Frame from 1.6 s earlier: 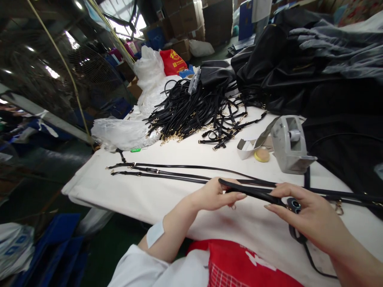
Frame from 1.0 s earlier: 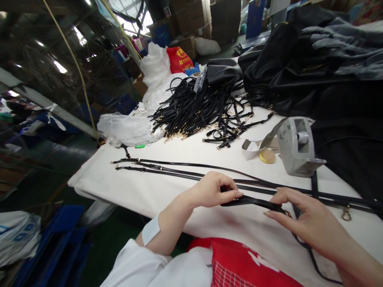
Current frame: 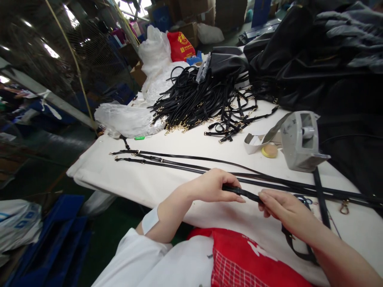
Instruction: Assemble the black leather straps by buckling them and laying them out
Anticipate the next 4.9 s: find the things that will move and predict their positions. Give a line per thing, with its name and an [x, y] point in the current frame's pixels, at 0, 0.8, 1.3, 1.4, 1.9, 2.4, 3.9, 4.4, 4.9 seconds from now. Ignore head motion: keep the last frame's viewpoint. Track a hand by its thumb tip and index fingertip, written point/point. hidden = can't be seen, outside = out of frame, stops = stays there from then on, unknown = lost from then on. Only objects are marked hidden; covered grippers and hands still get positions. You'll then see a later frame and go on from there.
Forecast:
black leather strap with gold buckle: [254, 198] [259, 199] [258, 199] [257, 200] [256, 219] [245, 236] [246, 240] [246, 243] [245, 237]
left hand: [244, 204]/[239, 196] [260, 209]/[257, 198] [264, 212]/[261, 202] [265, 214]/[262, 204] [259, 229]/[256, 221] [249, 248]/[247, 237] [251, 255]/[252, 242] [253, 256]/[252, 243] [250, 248]/[248, 238]
right hand: [259, 193]/[262, 213] [260, 197]/[271, 215] [259, 198]/[267, 215] [260, 199]/[269, 217] [254, 216]/[265, 237] [249, 237]/[263, 259] [246, 241]/[262, 266] [245, 242]/[260, 265] [245, 242]/[253, 261]

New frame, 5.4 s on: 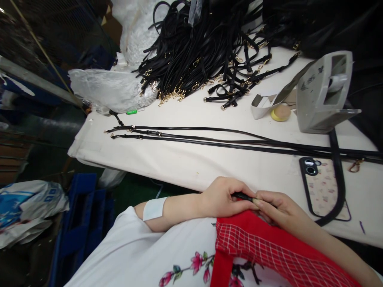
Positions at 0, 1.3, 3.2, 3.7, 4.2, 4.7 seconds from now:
black leather strap with gold buckle: [250, 199] [252, 199] [250, 197] [250, 196] [254, 189] [265, 198]
left hand: [259, 210]/[256, 199] [263, 212]/[259, 200] [259, 211]/[256, 196] [262, 211]/[254, 198] [241, 173]/[243, 166] [266, 200]/[243, 198]
right hand: [252, 200]/[262, 217] [256, 203]/[262, 219] [253, 196]/[253, 204] [254, 199]/[257, 207] [257, 186]/[253, 182] [258, 195]/[253, 200]

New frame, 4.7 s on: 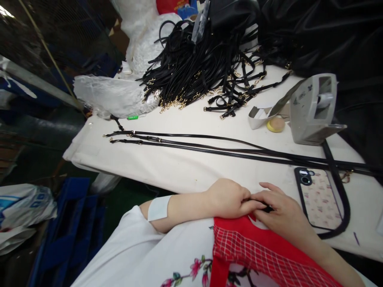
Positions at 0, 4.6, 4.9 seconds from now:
black leather strap with gold buckle: [262, 206] [220, 136] [220, 136]
long black leather strap: hidden [256, 149] [273, 166]
left hand: [263, 209]/[241, 207] [262, 173]/[261, 180] [278, 178]/[271, 180]

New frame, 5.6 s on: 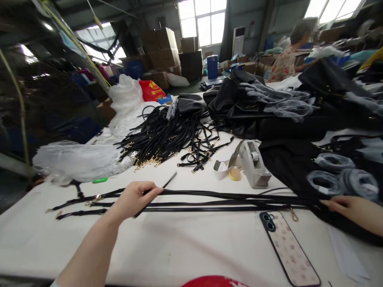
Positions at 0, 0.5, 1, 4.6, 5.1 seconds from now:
long black leather strap: [239, 199] [249, 209] [248, 199] [220, 212] [214, 209]
left hand: [163, 190]/[150, 202] [184, 207]/[174, 214] [158, 197]/[150, 204] [192, 217]/[192, 218] [176, 217]/[176, 219]

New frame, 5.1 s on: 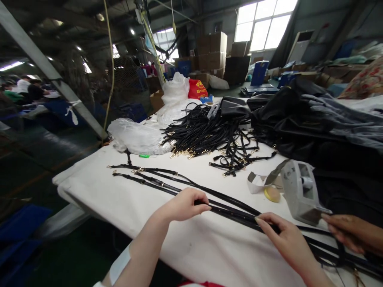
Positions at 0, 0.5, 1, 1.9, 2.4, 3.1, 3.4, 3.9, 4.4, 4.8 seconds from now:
long black leather strap: [251, 220] [259, 239] [264, 235] [262, 230] [272, 264] [290, 232] [289, 232] [286, 233] [279, 238] [286, 237]
short black buckle strap: [223, 167] [224, 169] [226, 169] [230, 219] [252, 238] [252, 229] [250, 227] [250, 226] [257, 225] [263, 226]
left hand: [212, 211]/[210, 214] [228, 180]/[226, 177] [230, 174]/[227, 178] [234, 200]/[226, 207] [267, 245]/[263, 238] [252, 229]/[261, 225] [251, 227]/[257, 222] [252, 228]/[257, 221] [257, 227]/[259, 217] [260, 231]/[265, 219]
right hand: [253, 221]/[253, 225] [252, 237]/[255, 252] [266, 236]/[265, 248] [260, 222]/[254, 237] [259, 232]/[249, 206] [276, 224]/[269, 224] [277, 223]/[268, 221] [272, 227]/[269, 224] [270, 234]/[265, 225] [279, 235]/[274, 227]

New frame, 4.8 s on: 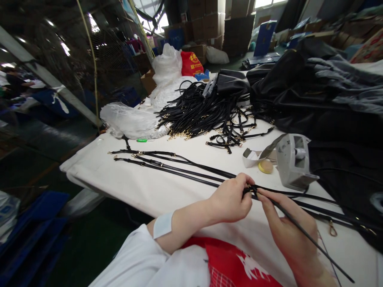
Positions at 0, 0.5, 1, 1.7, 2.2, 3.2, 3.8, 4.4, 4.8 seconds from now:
long black leather strap: [269, 199] [272, 200] [276, 196] [286, 202] [276, 213] [272, 211] [282, 219] [287, 221] [281, 209]
short black buckle strap: [247, 190] [251, 191] [247, 189] [250, 200] [248, 200] [255, 206] [255, 204] [256, 201] [254, 194]
left hand: [248, 196]/[253, 187] [252, 196]/[257, 189] [250, 196]/[255, 187] [262, 212]/[264, 198] [266, 213]/[258, 203] [279, 225]/[264, 209] [278, 220]/[265, 208] [278, 217]/[264, 204] [278, 211]/[264, 198]
right hand: [263, 198]/[260, 192] [266, 199]/[262, 193] [268, 194]/[267, 190] [301, 197]/[299, 186] [284, 200]/[282, 215] [265, 195]/[267, 207] [279, 203]/[272, 214] [277, 204]/[273, 206] [272, 203]/[271, 209]

